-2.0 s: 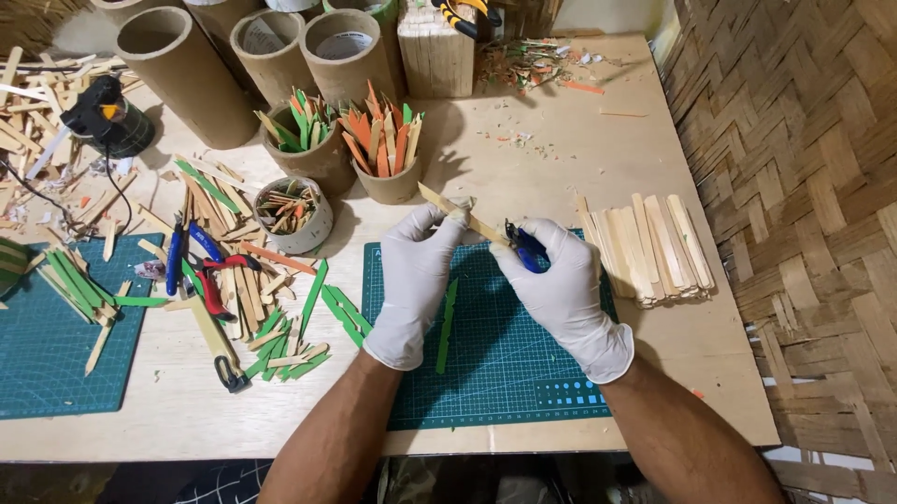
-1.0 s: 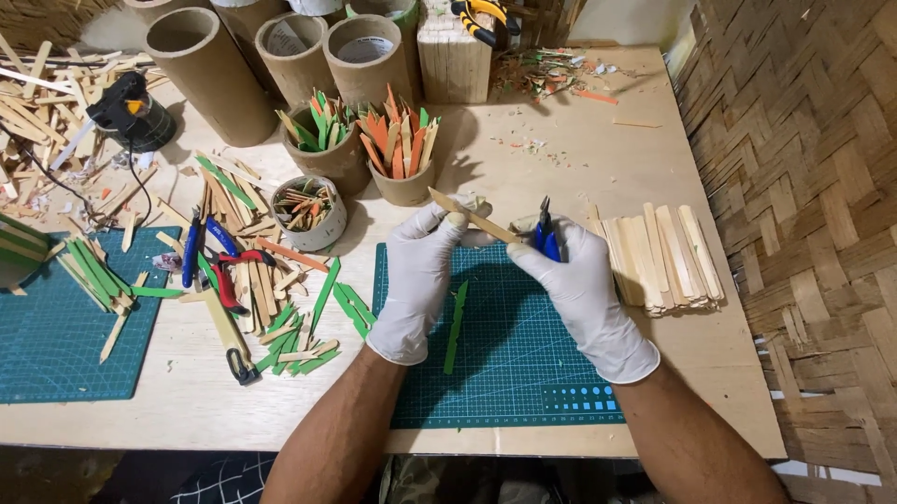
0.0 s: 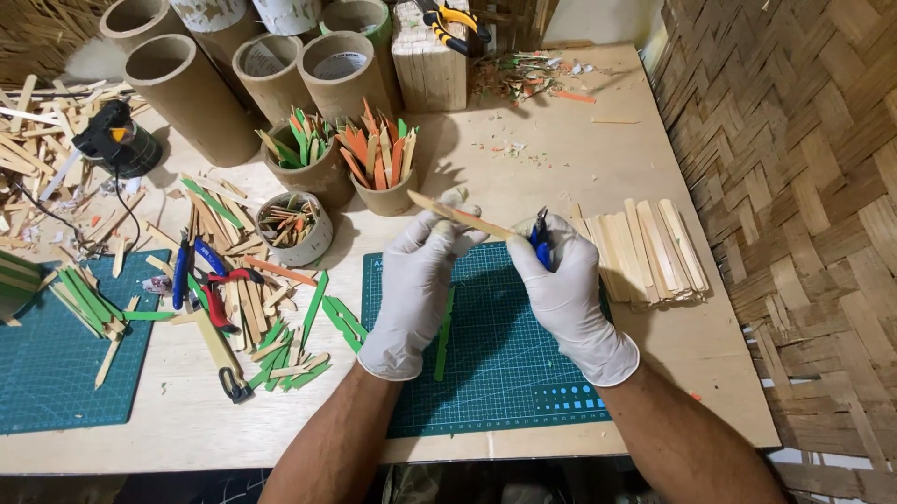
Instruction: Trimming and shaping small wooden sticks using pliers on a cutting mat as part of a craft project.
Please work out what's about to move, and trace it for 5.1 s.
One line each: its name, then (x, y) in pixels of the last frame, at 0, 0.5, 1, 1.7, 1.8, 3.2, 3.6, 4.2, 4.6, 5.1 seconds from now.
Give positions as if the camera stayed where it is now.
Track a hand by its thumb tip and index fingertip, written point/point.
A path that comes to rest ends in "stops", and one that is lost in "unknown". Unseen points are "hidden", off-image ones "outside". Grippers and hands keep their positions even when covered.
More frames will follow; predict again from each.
stacked plain and orange craft sticks: (462, 217) (458, 222) (462, 218) (458, 220) (459, 219) (442, 220) (452, 225) (462, 231) stops
blue-handled cutting pliers: (541, 241) (537, 253) (537, 243) (524, 251) (526, 250) (519, 255) (532, 248) (534, 260) (543, 242) (542, 242)
left hand: (455, 218)/(459, 200) (456, 220)/(453, 216) (455, 221)/(452, 203) (474, 226)/(476, 210) (481, 226)/(480, 209) (460, 225)/(472, 218) (480, 228)/(481, 216) (421, 206)/(432, 200) (433, 211)/(437, 202) (437, 213)/(438, 200)
right hand: (512, 244)/(518, 252) (506, 244)/(512, 246) (505, 243)/(511, 249) (492, 248)/(495, 247) (494, 246)/(496, 246) (487, 255)/(483, 244) (493, 250)/(500, 247) (498, 249)/(509, 245) (507, 246)/(514, 238) (508, 249)/(512, 238)

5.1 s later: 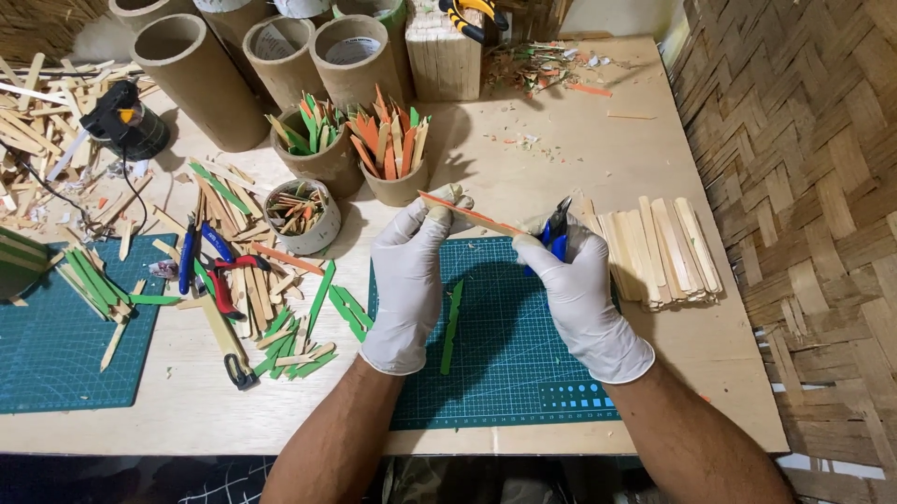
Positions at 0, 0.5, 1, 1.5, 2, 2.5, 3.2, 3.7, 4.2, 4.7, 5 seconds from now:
stacked plain and orange craft sticks: (472, 216) (474, 211) (470, 213) (461, 221) (460, 222) (463, 222) (462, 220) (458, 216) (460, 218) (466, 219) (487, 202)
blue-handled cutting pliers: (554, 237) (538, 246) (537, 247) (531, 250) (532, 245) (535, 244) (536, 246) (543, 245) (543, 240) (533, 240) (542, 238)
left hand: (448, 204)/(450, 191) (497, 224)/(490, 199) (491, 218)/(488, 197) (448, 202)/(445, 186) (448, 197)/(451, 186) (445, 201)/(450, 186) (440, 199)/(448, 187) (421, 201)/(435, 193) (429, 198)/(438, 193) (447, 203)/(449, 190) (500, 229)/(493, 212)
right hand: (519, 244)/(523, 232) (502, 247)/(502, 243) (501, 248)/(501, 237) (495, 253)/(499, 243) (492, 252)/(501, 241) (494, 251)/(502, 238) (498, 249)/(503, 239) (501, 243)/(505, 232) (504, 248)/(510, 233) (500, 246)/(503, 240) (504, 236)/(511, 229)

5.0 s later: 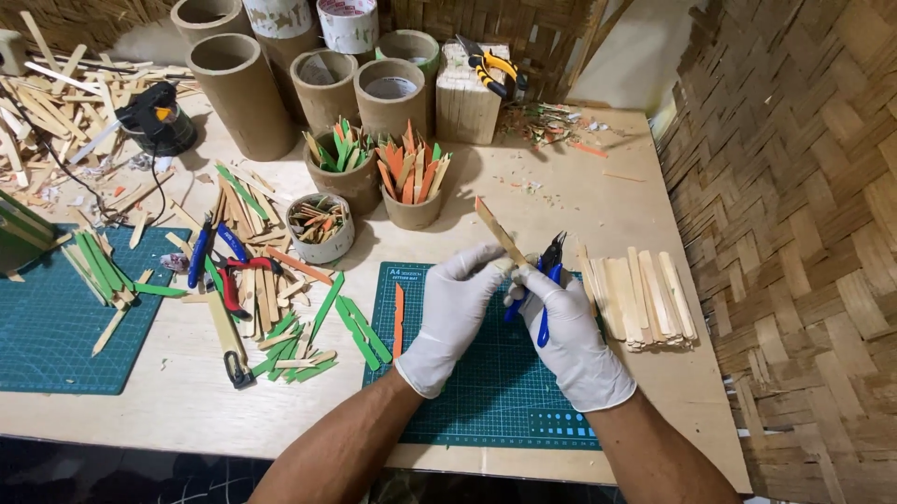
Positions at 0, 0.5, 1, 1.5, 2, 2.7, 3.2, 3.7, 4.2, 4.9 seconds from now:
stacked plain and orange craft sticks: (502, 234) (492, 239) (492, 237) (498, 261) (527, 259) (524, 267) (504, 253) (502, 253) (501, 253) (498, 260)
blue-handled cutting pliers: (547, 272) (536, 277) (560, 260) (560, 260) (579, 254) (573, 252) (538, 275) (534, 274) (532, 269) (538, 263)
left hand: (513, 259)/(507, 243) (507, 257)/(515, 253) (494, 251)/(502, 265) (500, 279)/(482, 293) (514, 279)/(524, 288) (518, 278)/(537, 270) (501, 272)/(509, 241) (506, 277)/(507, 239) (509, 272)/(505, 232) (503, 274)/(509, 247)
right hand: (513, 266)/(519, 261) (501, 266)/(507, 264) (528, 257)/(533, 256) (535, 261)/(538, 254) (543, 251)/(552, 240) (539, 252)/(546, 250) (532, 272)/(535, 258) (532, 271)/(539, 251) (536, 264)/(542, 252) (576, 252)/(554, 252)

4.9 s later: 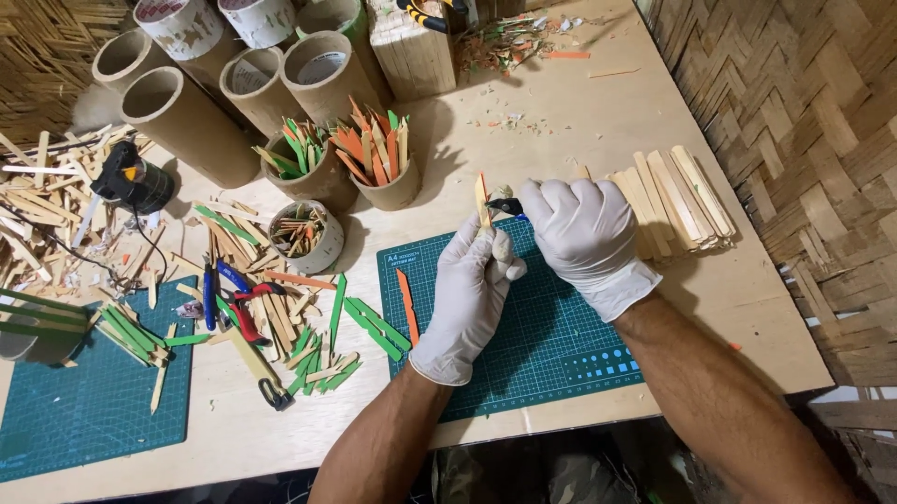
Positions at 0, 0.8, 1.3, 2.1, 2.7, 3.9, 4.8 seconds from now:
right hand: (554, 186)/(534, 192) (536, 209)/(525, 166) (531, 214)/(522, 168) (540, 199)/(523, 185) (560, 203)/(529, 186) (517, 218)/(529, 163) (531, 200)/(512, 182)

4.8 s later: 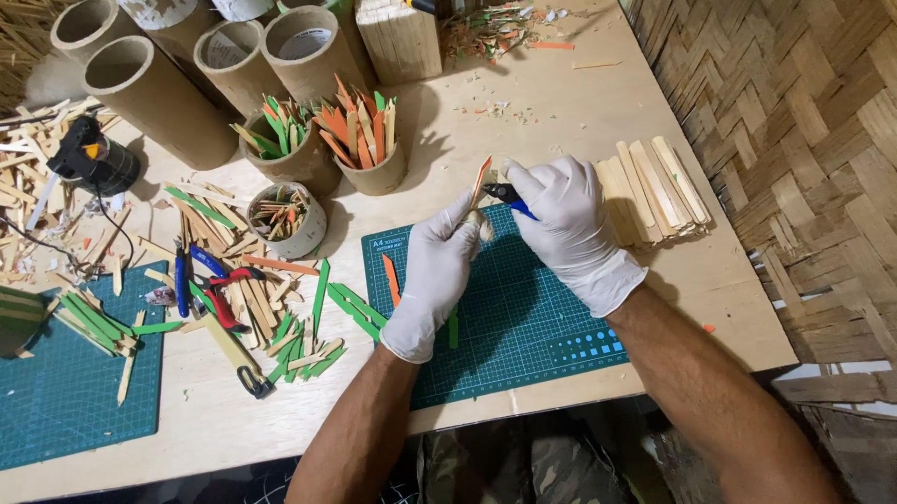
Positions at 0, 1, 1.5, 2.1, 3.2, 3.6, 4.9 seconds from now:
stacked plain and orange craft sticks: (475, 197) (482, 196) (478, 186) (482, 187) (458, 186) (457, 176) (460, 196)
blue-handled cutting pliers: (514, 200) (515, 198) (516, 194) (520, 193) (494, 203) (508, 201) (490, 211)
left hand: (482, 218)/(482, 184) (481, 210)/(493, 185) (483, 206)/(488, 180) (487, 210)/(487, 179) (462, 205)/(470, 179) (464, 203)/(464, 171) (467, 218)/(471, 187)
right hand: (520, 184)/(503, 164) (554, 188)/(509, 164) (529, 176)/(511, 141) (523, 187)/(514, 147) (502, 202)/(492, 175) (509, 200)/(502, 158) (493, 206)/(490, 199)

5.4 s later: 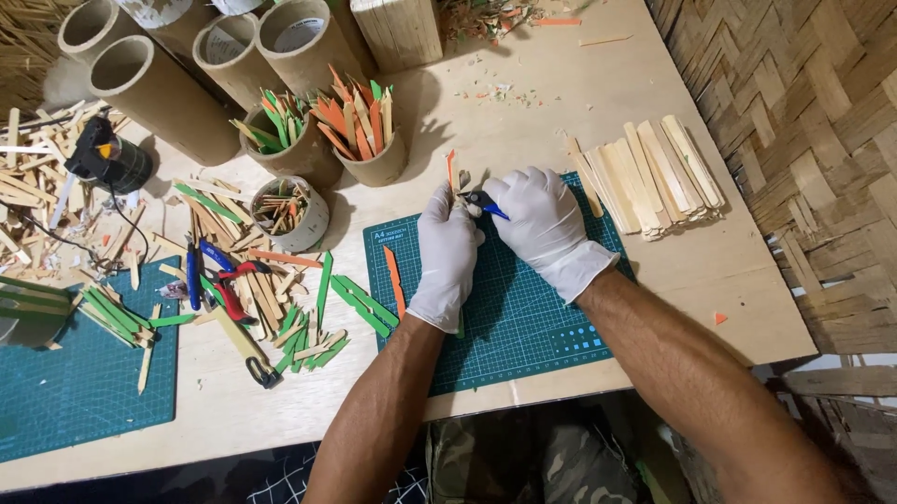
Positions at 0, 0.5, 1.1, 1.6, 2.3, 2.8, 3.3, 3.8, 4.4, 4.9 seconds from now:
stacked plain and orange craft sticks: (454, 186) (459, 188) (452, 174) (429, 173) (447, 176) (453, 176) (464, 182) (506, 202) (507, 199) (511, 221)
blue-handled cutting pliers: (489, 204) (499, 215) (520, 193) (510, 194) (545, 188) (571, 143) (552, 141) (567, 138) (567, 127) (566, 130)
left hand: (462, 200)/(461, 171) (469, 205)/(466, 169) (455, 178)/(475, 167) (460, 179)/(453, 184) (431, 178)/(463, 168) (450, 182)/(464, 178) (461, 188)/(477, 188) (502, 206)/(521, 213) (499, 200)/(519, 218) (526, 209)/(533, 229)
right hand: (496, 201)/(486, 192) (500, 202)/(484, 190) (510, 186)/(503, 165) (502, 198)/(493, 162) (522, 167)/(524, 160) (575, 98)/(552, 112) (527, 146)/(520, 148) (505, 164)/(521, 145) (508, 169)/(525, 140) (504, 176)/(518, 141)

